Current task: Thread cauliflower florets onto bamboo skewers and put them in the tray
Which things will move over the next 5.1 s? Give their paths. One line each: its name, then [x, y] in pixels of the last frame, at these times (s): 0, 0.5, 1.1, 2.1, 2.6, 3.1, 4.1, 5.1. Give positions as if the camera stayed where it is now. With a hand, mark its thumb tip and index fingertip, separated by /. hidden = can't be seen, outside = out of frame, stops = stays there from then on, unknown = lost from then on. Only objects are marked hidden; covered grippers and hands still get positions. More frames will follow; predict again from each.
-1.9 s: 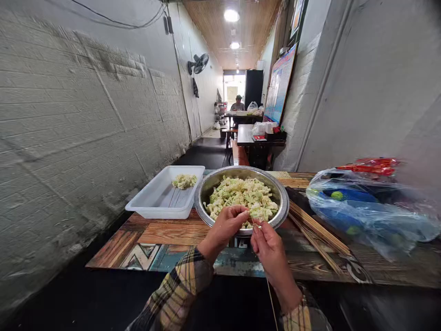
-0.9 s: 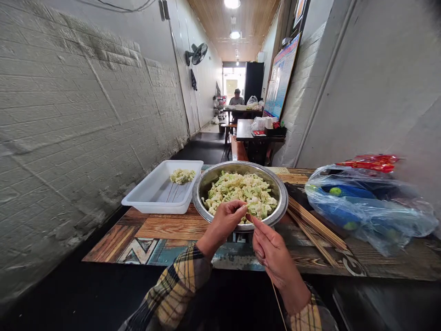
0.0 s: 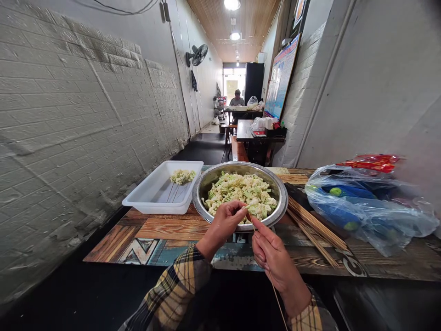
bamboo skewer: [265, 257] [264, 257] [266, 253] [259, 253] [259, 253] [267, 216] [264, 215] [251, 236]
small cauliflower floret: [247, 215] [247, 215] [252, 218] [248, 218] [254, 218] [261, 194] [258, 196] [248, 218]
left hand: [249, 208]/[250, 216] [250, 210]/[250, 218] [250, 214]/[248, 222] [248, 204]/[240, 218] [254, 212]/[248, 227] [231, 185]/[233, 185] [230, 193]/[232, 185] [232, 196]/[234, 188]
right hand: [253, 232]/[247, 217] [252, 229]/[247, 216] [253, 222]/[247, 231] [251, 227]/[244, 226] [252, 224]/[247, 230] [263, 198]/[257, 201] [258, 202]/[252, 206] [244, 226]/[238, 228]

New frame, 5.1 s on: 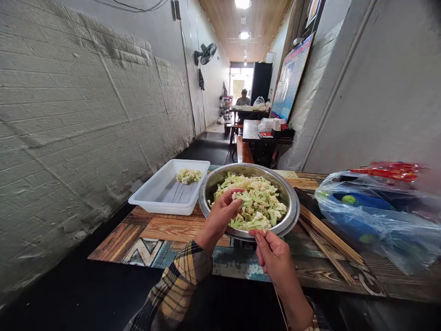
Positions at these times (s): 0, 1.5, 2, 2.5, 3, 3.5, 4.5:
pale cauliflower floret: [238, 198] [237, 199] [238, 201] [237, 204] [243, 208] stops
left hand: [244, 200]/[245, 191] [243, 201]/[242, 195] [245, 204]/[245, 199] [244, 203]/[240, 203] [251, 210]/[248, 210] stops
right hand: [257, 233]/[248, 235] [255, 234]/[248, 234] [257, 233]/[248, 232] [257, 234]/[248, 232] [259, 231]/[249, 230] [260, 237]/[250, 234] [262, 240]/[253, 237]

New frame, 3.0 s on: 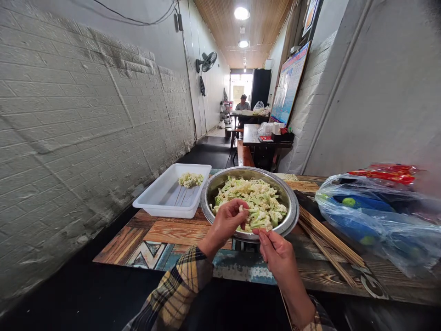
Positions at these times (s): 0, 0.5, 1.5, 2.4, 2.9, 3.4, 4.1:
bamboo skewer: [266, 246] [265, 247] [267, 250] [269, 246] [268, 250] [265, 260] [274, 262]
small cauliflower floret: [262, 223] [261, 226] [263, 229] [265, 223] [263, 225] [261, 230] [271, 232]
pale cauliflower floret: [243, 210] [242, 208] [242, 209] [248, 210] [248, 213] [247, 212] [256, 221]
left hand: [251, 211]/[249, 211] [249, 209]/[246, 209] [250, 209]/[247, 210] [244, 204]/[246, 193] [256, 212]/[253, 207] [257, 210]/[252, 206] [266, 220]/[260, 213]
right hand: [259, 232]/[249, 232] [260, 238]/[250, 235] [263, 241]/[254, 239] [264, 231]/[255, 232] [262, 237]/[253, 232] [262, 245]/[250, 238] [269, 244]/[256, 243]

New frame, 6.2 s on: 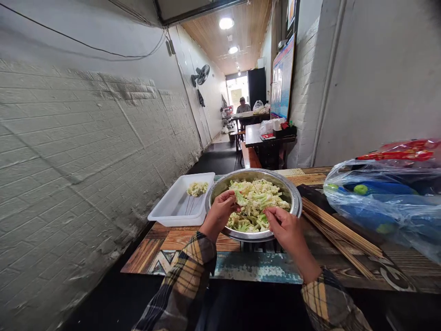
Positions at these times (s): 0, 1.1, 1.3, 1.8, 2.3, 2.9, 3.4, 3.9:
bamboo skewer: [273, 219] [269, 240] [269, 241] [268, 237] stops
small cauliflower floret: [268, 204] [265, 229] stops
pale cauliflower floret: [264, 200] [260, 223] stops
left hand: [239, 196]/[239, 195] [240, 202]/[239, 196] [243, 205]/[242, 196] [247, 206]/[245, 203] [240, 200]/[240, 200] [239, 199]/[240, 199] [242, 200]/[241, 200] [243, 203]/[243, 203]
right hand: [267, 212]/[264, 217] [268, 240]/[263, 239] [268, 241]/[263, 240] [269, 238]/[263, 234] [266, 240]/[260, 234] stops

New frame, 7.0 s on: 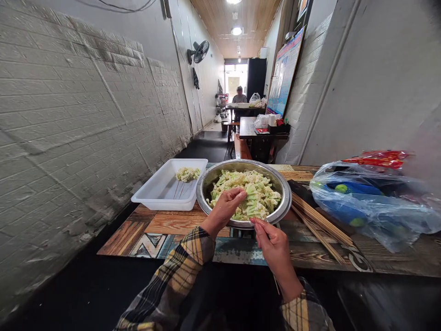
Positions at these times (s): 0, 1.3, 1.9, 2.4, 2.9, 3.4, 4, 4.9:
bamboo skewer: [256, 225] [263, 203] [269, 201] [269, 200] [268, 201] [267, 200] [264, 203] [255, 220]
small cauliflower floret: [256, 213] [262, 193] [269, 191] [268, 190] [267, 191] [267, 192] [263, 194] [254, 212]
pale cauliflower floret: [254, 208] [259, 188] [267, 186] [266, 185] [265, 186] [264, 187] [260, 189] [250, 206]
green-stemmed cauliflower floret: [249, 194] [256, 180] [265, 178] [263, 178] [263, 178] [261, 179] [256, 181] [247, 198]
left hand: [248, 193]/[245, 203] [225, 183]/[227, 184] [241, 197]/[246, 196] [235, 193]/[236, 192] [228, 190]/[230, 190] [240, 200]/[241, 201] [237, 187]/[235, 179] [238, 190]/[232, 185]
right hand: [257, 225]/[249, 219] [264, 204]/[257, 199] [269, 202]/[265, 197] [269, 203]/[264, 197] [269, 203]/[263, 198] [269, 203]/[263, 197] [267, 205]/[260, 201] [256, 224]/[250, 219]

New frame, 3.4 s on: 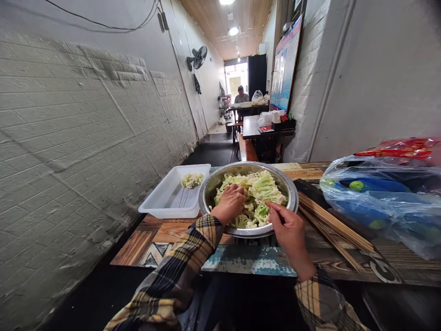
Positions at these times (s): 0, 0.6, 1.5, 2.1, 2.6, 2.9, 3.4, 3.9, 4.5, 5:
bamboo skewer: [270, 207] [267, 210] [257, 229] [259, 227] [260, 229] [261, 230] [262, 232] [262, 232] [260, 227] [252, 229]
small cauliflower floret: [269, 198] [265, 200] [256, 220] [257, 219] [258, 220] [259, 221] [262, 222] [262, 222] [259, 217] [251, 218]
pale cauliflower floret: [266, 192] [261, 195] [252, 214] [254, 213] [255, 214] [256, 215] [258, 215] [258, 216] [255, 211] [248, 212]
green-stemmed cauliflower floret: [263, 184] [257, 187] [248, 205] [250, 204] [250, 205] [251, 206] [254, 207] [254, 209] [252, 203] [245, 206]
white cauliflower floret: hidden [233, 192] [230, 196] [233, 197] [234, 199] [236, 201] [240, 203] [240, 206] [240, 198] [232, 200]
left hand: [244, 206]/[245, 207] [237, 194]/[235, 185] [237, 198]/[232, 192] [239, 202]/[235, 194] [241, 203]/[235, 196] [242, 206]/[239, 199] [243, 208]/[242, 201] [245, 211]/[243, 203] [234, 196]/[239, 193] [236, 200]/[236, 199]
right hand: [271, 209]/[265, 203] [270, 212]/[263, 207] [259, 233]/[252, 227] [261, 232]/[255, 227] [262, 233]/[255, 229] [264, 234]/[256, 230] [265, 235]/[256, 231] [265, 234]/[255, 230] [262, 232]/[255, 225] [252, 233]/[246, 227]

